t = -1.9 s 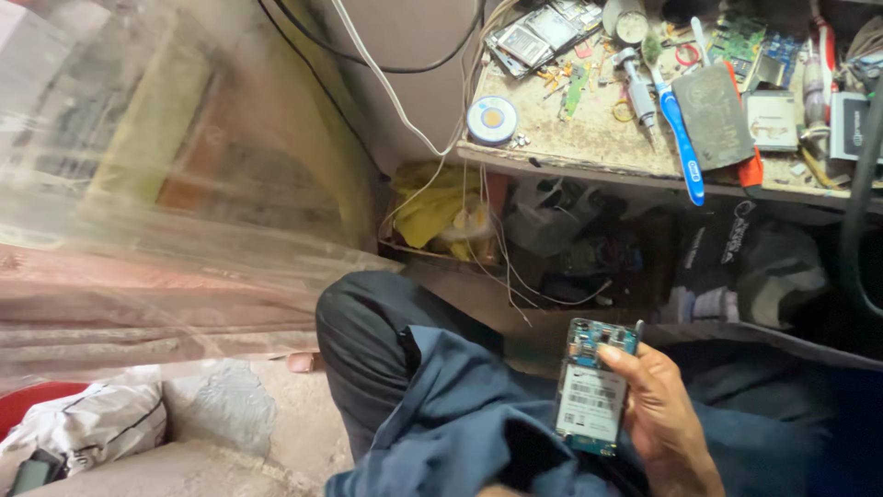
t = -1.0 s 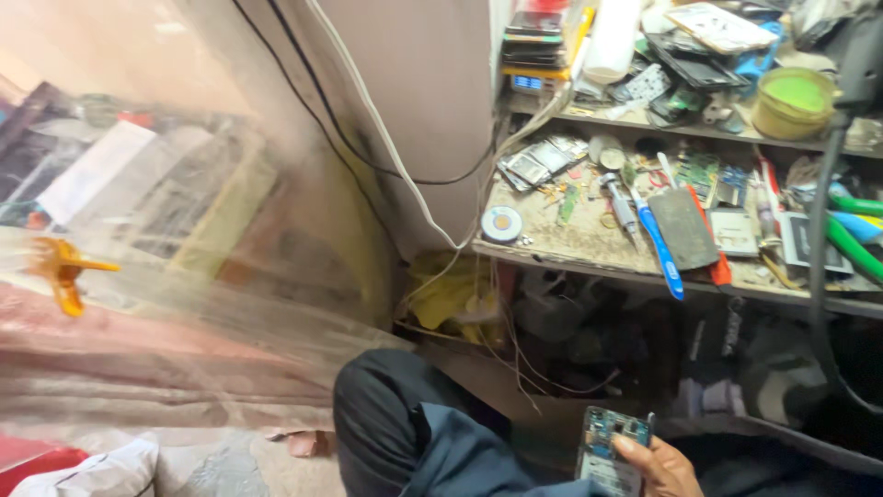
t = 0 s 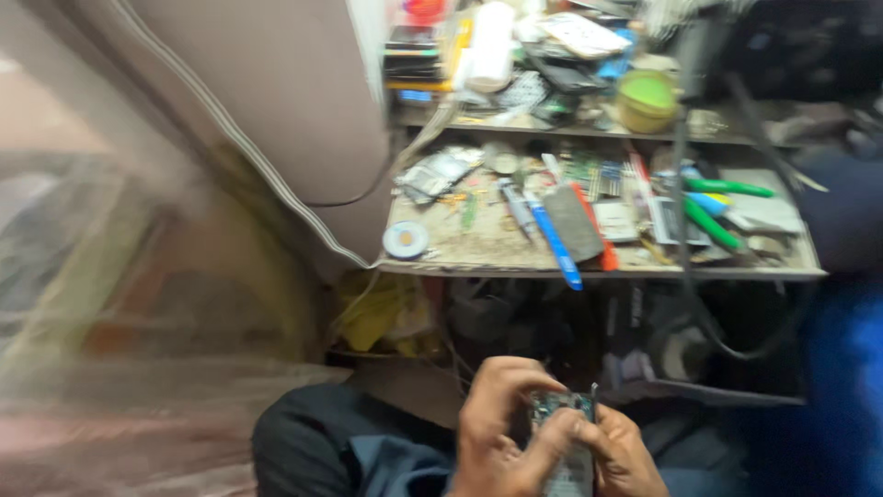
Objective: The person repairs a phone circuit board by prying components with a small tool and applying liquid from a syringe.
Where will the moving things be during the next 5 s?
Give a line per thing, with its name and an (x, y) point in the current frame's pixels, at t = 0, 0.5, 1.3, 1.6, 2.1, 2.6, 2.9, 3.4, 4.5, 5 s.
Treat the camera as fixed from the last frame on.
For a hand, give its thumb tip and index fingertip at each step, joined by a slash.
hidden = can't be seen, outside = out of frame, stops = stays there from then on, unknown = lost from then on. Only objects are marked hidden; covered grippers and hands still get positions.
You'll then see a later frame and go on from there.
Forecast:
opened phone with exposed circuit board: (564, 449) (541, 438) (505, 408) (502, 410) (508, 411) (503, 410) (504, 406) (499, 414) (486, 444) (490, 434)
metal tweezers: (595, 400) (568, 385) hidden hidden hidden hidden hidden hidden (555, 234) (552, 307)
white phone back frame: (582, 36) (582, 36) (582, 36) (582, 36) (582, 36) (582, 36) (584, 11) (618, 25) (490, 234) (490, 231)
blue and white toothbrush: (552, 235) (552, 235) (552, 235) (552, 235) (550, 204) (576, 204) stops
grey rectangular block: (573, 225) (573, 225) (573, 225) (573, 225) (566, 194) (609, 199) stops
orange utility knife: (600, 239) (600, 239) (600, 239) (600, 239) (588, 176) (638, 219) stops
left hand: (569, 428)/(550, 395) (526, 405)/(528, 395) (497, 380)/(500, 371) (493, 387)/(496, 380) (500, 381)/(503, 377) (495, 382)/(498, 376) (496, 382)/(498, 374) (492, 381)/(495, 379) (477, 404)/(481, 399) (483, 393)/(486, 387)
right hand: (567, 417)/(550, 404) (542, 409)/(533, 405) (591, 57)/(632, 34) (573, 45)/(634, 14) (552, 234)/(573, 188) (596, 121)/(633, 88) (588, 46)/(642, 15) (607, 58)/(656, 50) (534, 270)/(543, 212) (536, 315)/(547, 292)

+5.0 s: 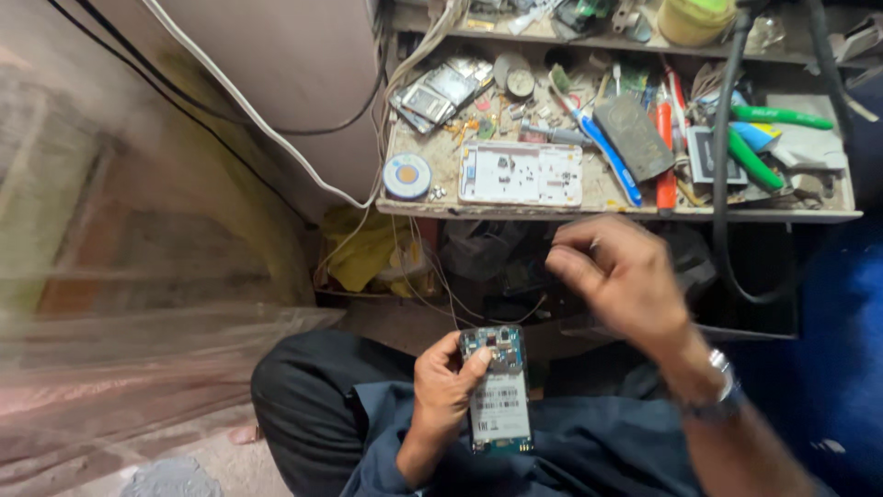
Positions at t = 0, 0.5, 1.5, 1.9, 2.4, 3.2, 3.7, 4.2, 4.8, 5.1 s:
metal tweezers: (569, 261) (560, 333) (549, 360) (544, 374) (548, 374) (533, 363) (530, 371) (530, 367) (595, 370) (574, 349)
left hand: (489, 350)/(492, 343) (503, 341)/(502, 331) (499, 352)/(495, 331) (497, 361)/(482, 323) (497, 364)/(496, 344) (496, 375)/(496, 356) (494, 381)/(499, 361) (495, 382)/(498, 360) (493, 375)/(492, 353) (492, 371)/(489, 348)
right hand: (552, 269)/(564, 245) (520, 346)/(512, 339) (522, 347)/(533, 319) (510, 353)/(509, 335) (512, 358)/(513, 340) (517, 359)/(508, 339) (514, 365)/(511, 344) (513, 362)/(509, 345) (622, 314)/(584, 345) (575, 359)/(572, 342)

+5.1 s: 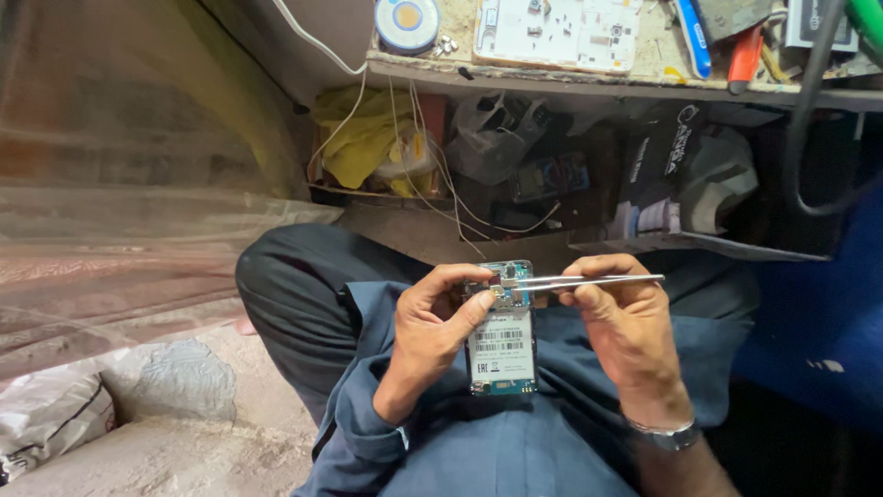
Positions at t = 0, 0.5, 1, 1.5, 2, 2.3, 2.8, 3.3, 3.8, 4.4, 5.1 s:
metal tweezers: (585, 280) (576, 279) (577, 272) (575, 273) (574, 270) (571, 266) (578, 269) (569, 273) (567, 269) (560, 276) (562, 275)
left hand: (489, 301)/(488, 276) (491, 305)/(490, 280) (495, 308)/(491, 277) (497, 306)/(484, 266) (498, 307)/(483, 263) (498, 306)/(485, 265) (491, 300)/(473, 257) (487, 300)/(469, 257) (487, 302)/(468, 254) (485, 301)/(461, 253) (489, 304)/(483, 262)
right hand: (585, 291)/(583, 272) (567, 288)/(563, 267) (574, 273)/(566, 265) (571, 272)/(561, 265) (571, 266)/(561, 261) (570, 261)/(561, 256) (573, 266)/(567, 258) (563, 270)/(557, 264) stops

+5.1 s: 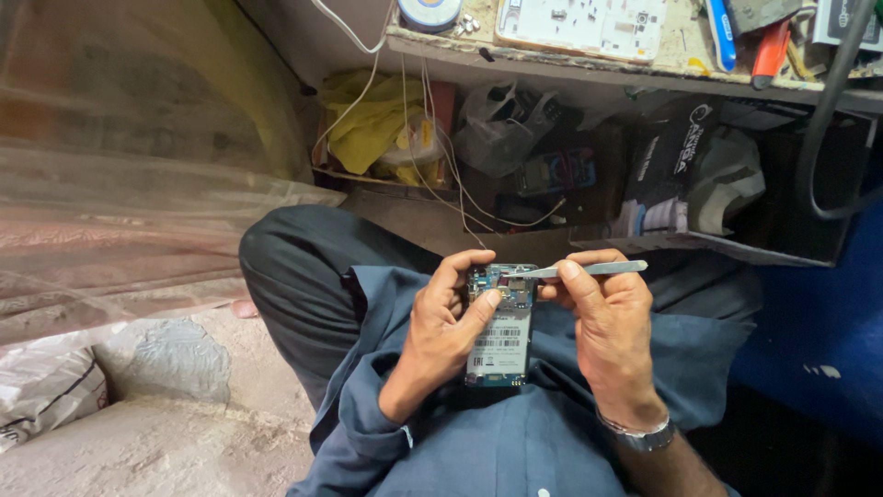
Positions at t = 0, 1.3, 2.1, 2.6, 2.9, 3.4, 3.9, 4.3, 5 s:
opened phone with exposed circuit board: (499, 326) (497, 344) stops
metal tweezers: (573, 271) (565, 284) (565, 285) (564, 286) (572, 291) (553, 285) (549, 280) stops
left hand: (497, 295)/(493, 254) (493, 294)/(491, 281) stops
right hand: (568, 268)/(565, 261) (556, 282)/(554, 275) (557, 284)/(555, 278) (555, 286)/(554, 279) (566, 285)/(562, 281) (513, 297)/(519, 285) (508, 295)/(509, 284) stops

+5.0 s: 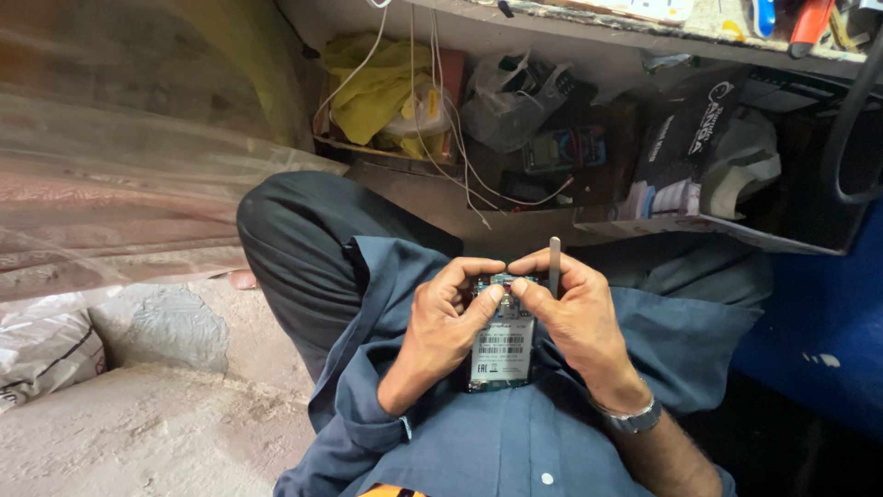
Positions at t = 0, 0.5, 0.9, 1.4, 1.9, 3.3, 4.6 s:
opened phone with exposed circuit board: (502, 333) (497, 332) (497, 334) (497, 336) (497, 336) (510, 311) (523, 300)
metal tweezers: (555, 269) (549, 274) (548, 277) (545, 278) (544, 277) (573, 254) (581, 242)
left hand: (498, 293)/(500, 270) (498, 287)/(494, 275) (499, 293)/(494, 276) (498, 294)/(494, 277) (500, 297)/(495, 280) (510, 273)/(512, 262) (523, 267)/(525, 255)
right hand: (516, 286)/(512, 270) (511, 289)/(507, 274) (510, 291)/(506, 277) (508, 296)/(504, 277) (510, 290)/(506, 280) (537, 274)/(530, 266) (549, 262)/(542, 254)

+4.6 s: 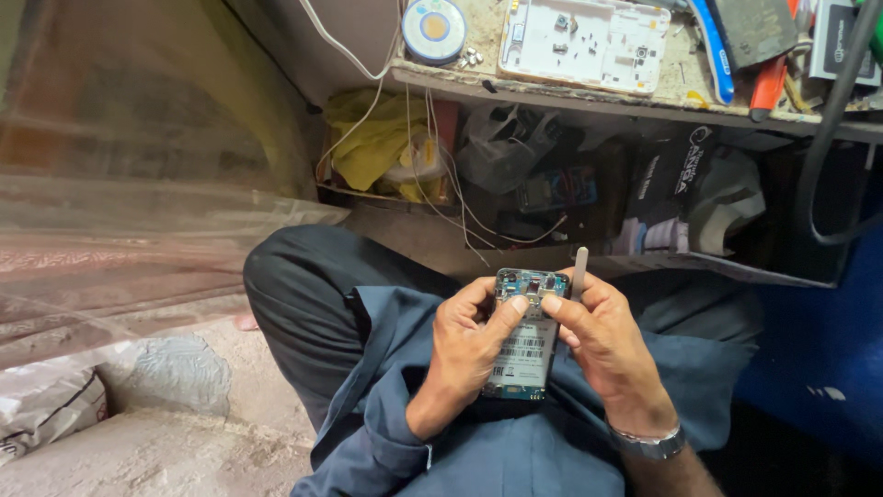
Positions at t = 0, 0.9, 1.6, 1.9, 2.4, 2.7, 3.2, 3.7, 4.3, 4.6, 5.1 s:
opened phone with exposed circuit board: (524, 334) (526, 341) (530, 343) (527, 344) (525, 347) (519, 345) (470, 344) (456, 345) stops
metal tweezers: (578, 276) (582, 278) (581, 275) (580, 277) (579, 280) (575, 280) (733, 116) outside hidden hidden hidden
left hand: (522, 303)/(525, 290) (531, 317)/(525, 295) (540, 326)/(530, 300) (533, 317)/(529, 299) (524, 309)/(526, 300) (519, 311)/(519, 298) (462, 307)/(465, 299) (447, 309)/(451, 301) (447, 309)/(451, 303) stops
right hand: (548, 297)/(541, 288) (545, 296)/(541, 293) (546, 295)/(540, 291) (546, 300)/(541, 293) (544, 303)/(541, 296) (535, 305)/(531, 297) (718, 147)/(712, 122) (735, 12)/(756, 4) (667, 36)/outside (661, 42)/outside (659, 9)/outside

